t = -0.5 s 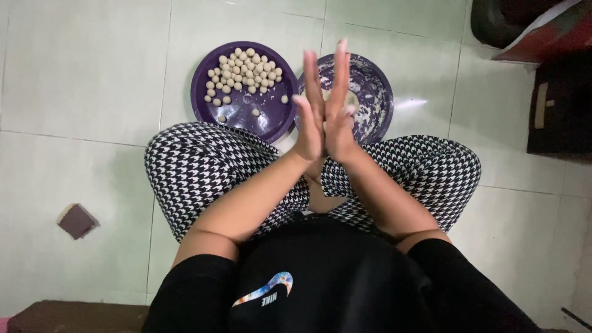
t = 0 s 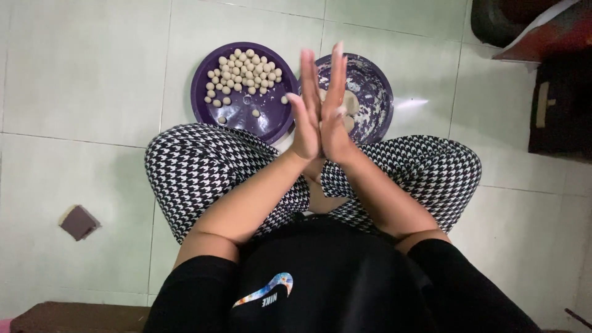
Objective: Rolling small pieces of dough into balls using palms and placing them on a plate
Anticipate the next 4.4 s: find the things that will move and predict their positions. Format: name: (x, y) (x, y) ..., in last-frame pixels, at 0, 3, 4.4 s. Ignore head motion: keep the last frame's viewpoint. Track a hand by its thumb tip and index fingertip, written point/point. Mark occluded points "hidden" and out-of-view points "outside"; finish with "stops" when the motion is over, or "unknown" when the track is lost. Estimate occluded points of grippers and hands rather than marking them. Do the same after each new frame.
left hand: (310, 86)/(310, 49) (313, 82)/(323, 55) (298, 98)/(308, 54)
right hand: (343, 106)/(347, 53) (363, 86)/(369, 42) (366, 89)/(359, 33)

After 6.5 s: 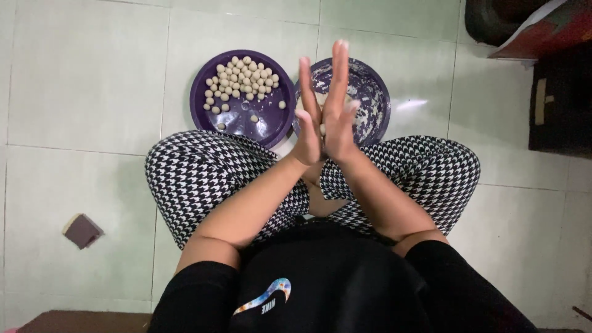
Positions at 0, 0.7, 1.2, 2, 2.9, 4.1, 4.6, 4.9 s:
left hand: (296, 113)/(303, 64) (286, 106)/(303, 56) (301, 110)/(318, 67) (300, 103)/(301, 80) (273, 84)/(267, 75) (322, 99)/(321, 104) (316, 104)/(320, 105) (320, 109)/(324, 108)
right hand: (357, 106)/(346, 49) (347, 106)/(339, 51) (355, 95)/(341, 42) (335, 80)/(334, 53) (289, 96)/(285, 92) (333, 106)/(334, 104) (327, 112)/(328, 106) (330, 117)/(328, 110)

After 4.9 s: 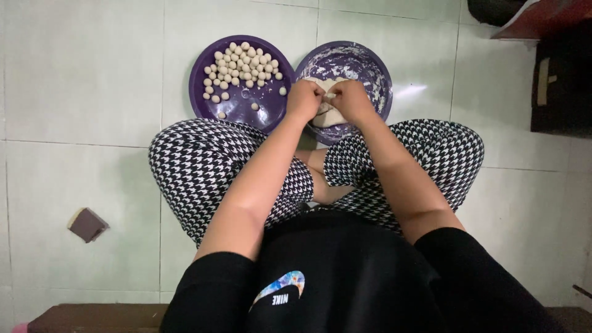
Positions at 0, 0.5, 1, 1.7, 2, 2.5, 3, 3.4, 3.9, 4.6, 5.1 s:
small piece of dough: (328, 96) (327, 84) (323, 86) (331, 84) (327, 84) (326, 100) (338, 89) (325, 86) hidden hidden hidden
left hand: (320, 95)/(325, 94) (326, 96)/(323, 76) (321, 92)/(318, 78) (330, 97)/(325, 79) (326, 93)/(320, 80) (324, 98)/(323, 93) (306, 95)/(308, 97) (306, 59)/(317, 61) (301, 63)/(322, 48) (300, 65)/(312, 41) (303, 76)/(312, 45)
right hand: (331, 102)/(329, 95) (326, 85)/(329, 77) (325, 89)/(325, 80) (331, 88)/(333, 90) (327, 90)/(331, 81) (324, 101)/(322, 94) (338, 91)/(338, 84) (328, 93)/(327, 79) (313, 108)/(305, 98) (327, 81)/(318, 37) (336, 74)/(342, 24)

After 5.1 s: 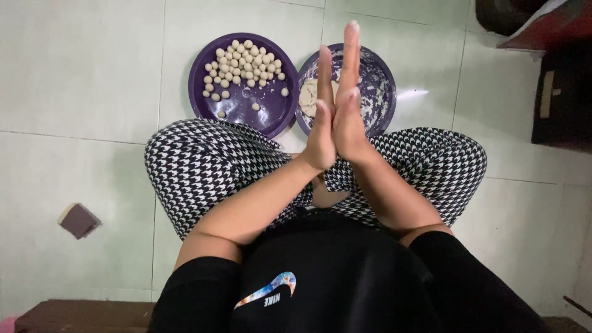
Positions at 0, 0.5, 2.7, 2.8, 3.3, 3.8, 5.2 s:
left hand: (310, 86)/(320, 52) (329, 95)/(341, 71) (308, 101)/(308, 54) (300, 94)/(299, 48) (304, 92)/(306, 50) (318, 115)/(332, 60) (319, 107)/(329, 55)
right hand: (346, 89)/(354, 35) (344, 91)/(350, 31) (370, 101)/(348, 41) (365, 105)/(344, 45) (370, 105)/(352, 41) (377, 97)/(363, 29) (364, 112)/(370, 39)

